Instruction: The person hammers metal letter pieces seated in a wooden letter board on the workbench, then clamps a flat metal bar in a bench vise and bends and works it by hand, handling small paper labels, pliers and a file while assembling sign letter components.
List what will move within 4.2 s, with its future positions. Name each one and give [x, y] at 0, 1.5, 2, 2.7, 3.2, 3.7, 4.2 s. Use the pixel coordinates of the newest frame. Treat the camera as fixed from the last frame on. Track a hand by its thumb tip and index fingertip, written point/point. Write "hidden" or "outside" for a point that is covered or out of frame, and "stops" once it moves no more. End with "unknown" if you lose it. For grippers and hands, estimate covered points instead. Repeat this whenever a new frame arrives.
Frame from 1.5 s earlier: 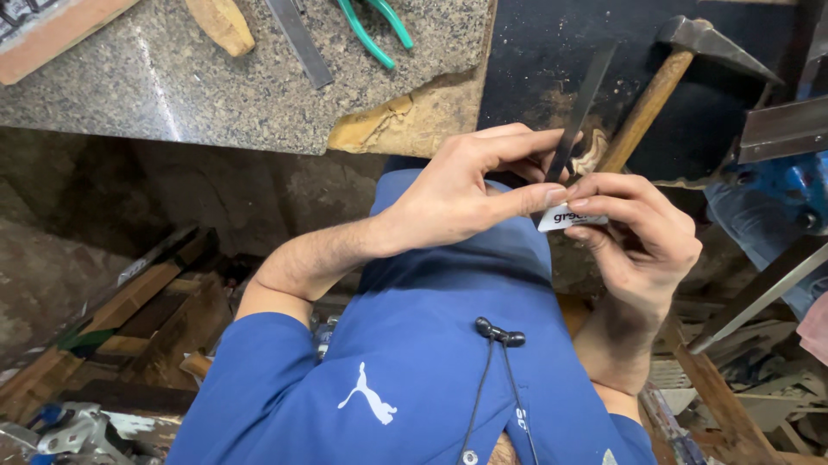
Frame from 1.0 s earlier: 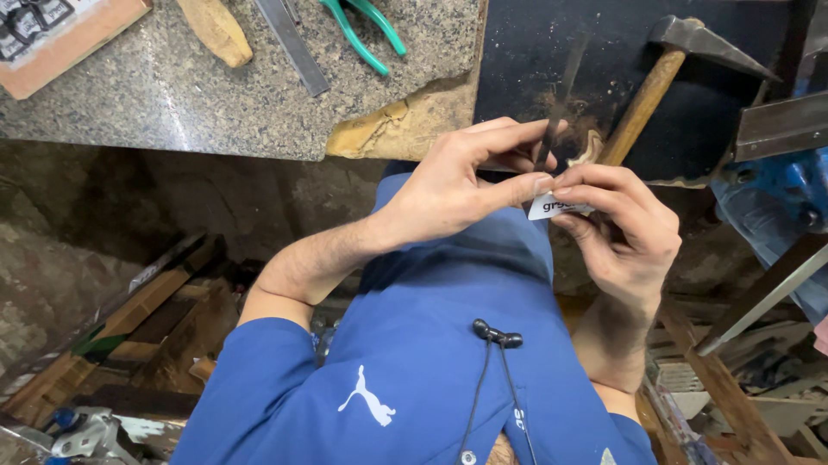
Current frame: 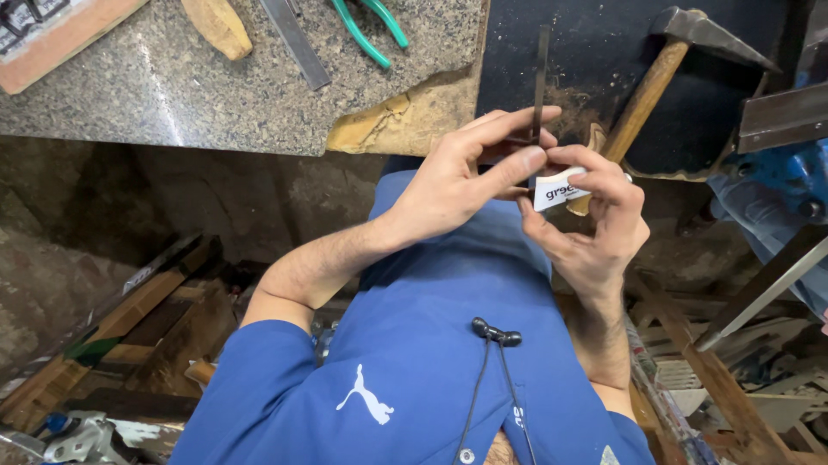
bent flat steel strip: [540, 90] hidden hidden outside outside hidden hidden
white labeled letter block: [559, 190] [561, 173] [592, 136] stops
long steel bender lever: [763, 287] [763, 287] [763, 287] [703, 287] [690, 279] [708, 280] [708, 272]
left hand: [529, 161]/[549, 113] [504, 178]/[543, 177] [620, 63]/[658, 56] outside outside outside outside
right hand: [520, 200]/[576, 173] [550, 198]/[562, 139] [725, 234]/[825, 237] [695, 329]/[704, 340] [677, 324]/[685, 333] [696, 331]/[704, 331] [688, 326]/[696, 334]

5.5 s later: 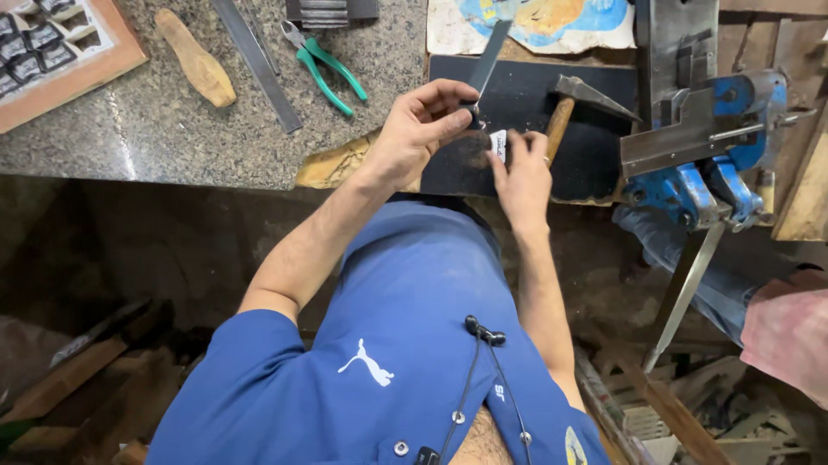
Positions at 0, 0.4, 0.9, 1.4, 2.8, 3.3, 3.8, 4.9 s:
bent flat steel strip: [489, 62] [533, 106] [592, 136] [612, 161] [707, 13] [701, 23] [683, 29] [742, 12]
white labeled letter block: [498, 145] [557, 172] [563, 194] [568, 201] hidden hidden hidden hidden
long steel bender lever: [683, 297] [683, 297] [683, 297] [683, 297] [683, 297] [660, 321] [651, 312] [654, 303]
left hand: [463, 116]/[470, 95] [482, 154]/[492, 133] [517, 194]/[530, 173] [530, 196]/[539, 174] [651, 80]/[665, 58] [669, 49]/[683, 34] [658, 49]/[666, 36] [696, 38]/[712, 29]
right hand: [495, 152]/[512, 133] [543, 187]/[572, 142] [565, 198]/[594, 182] [562, 204]/[610, 206] [638, 309]/[681, 312] [641, 377]/[652, 392] [632, 361]/[640, 366] [638, 353]/[648, 361]

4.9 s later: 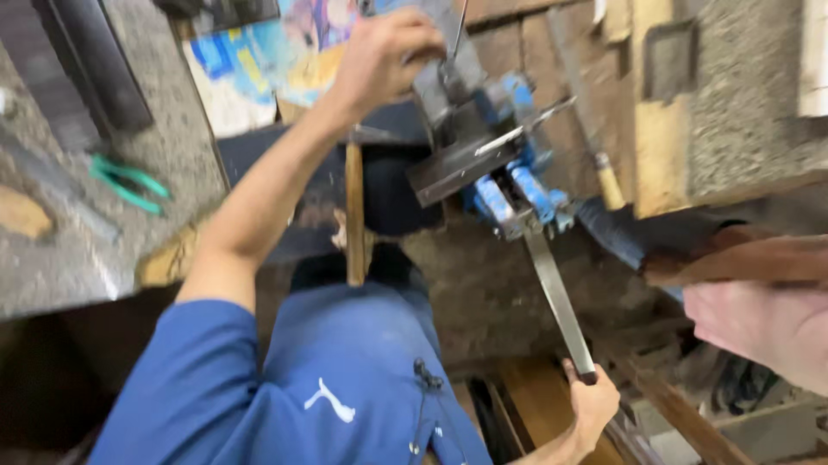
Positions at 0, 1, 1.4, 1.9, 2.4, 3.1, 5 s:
bent flat steel strip: [461, 28] [190, 189] [210, 278] [193, 322] [207, 310] [234, 211] outside
white labeled letter block: hidden [280, 219] [160, 341] [182, 357] [217, 329] [278, 248] [200, 198]
wooden-handled hammer: [354, 200] [354, 200] [354, 200] [354, 200] [354, 200] [354, 200] outside
long steel bender lever: [559, 305] outside stops
left hand: [435, 61]/[440, 50] [152, 225]/[164, 193] [176, 305]/[187, 277] [167, 341]/[181, 311] [176, 315]/[214, 277] [209, 231]/[221, 200] outside
right hand: [567, 358]/[583, 363] [286, 234]/[271, 212] [196, 323]/[146, 333] [223, 330]/[187, 343] [248, 305]/[215, 317] [281, 254]/[275, 245] outside

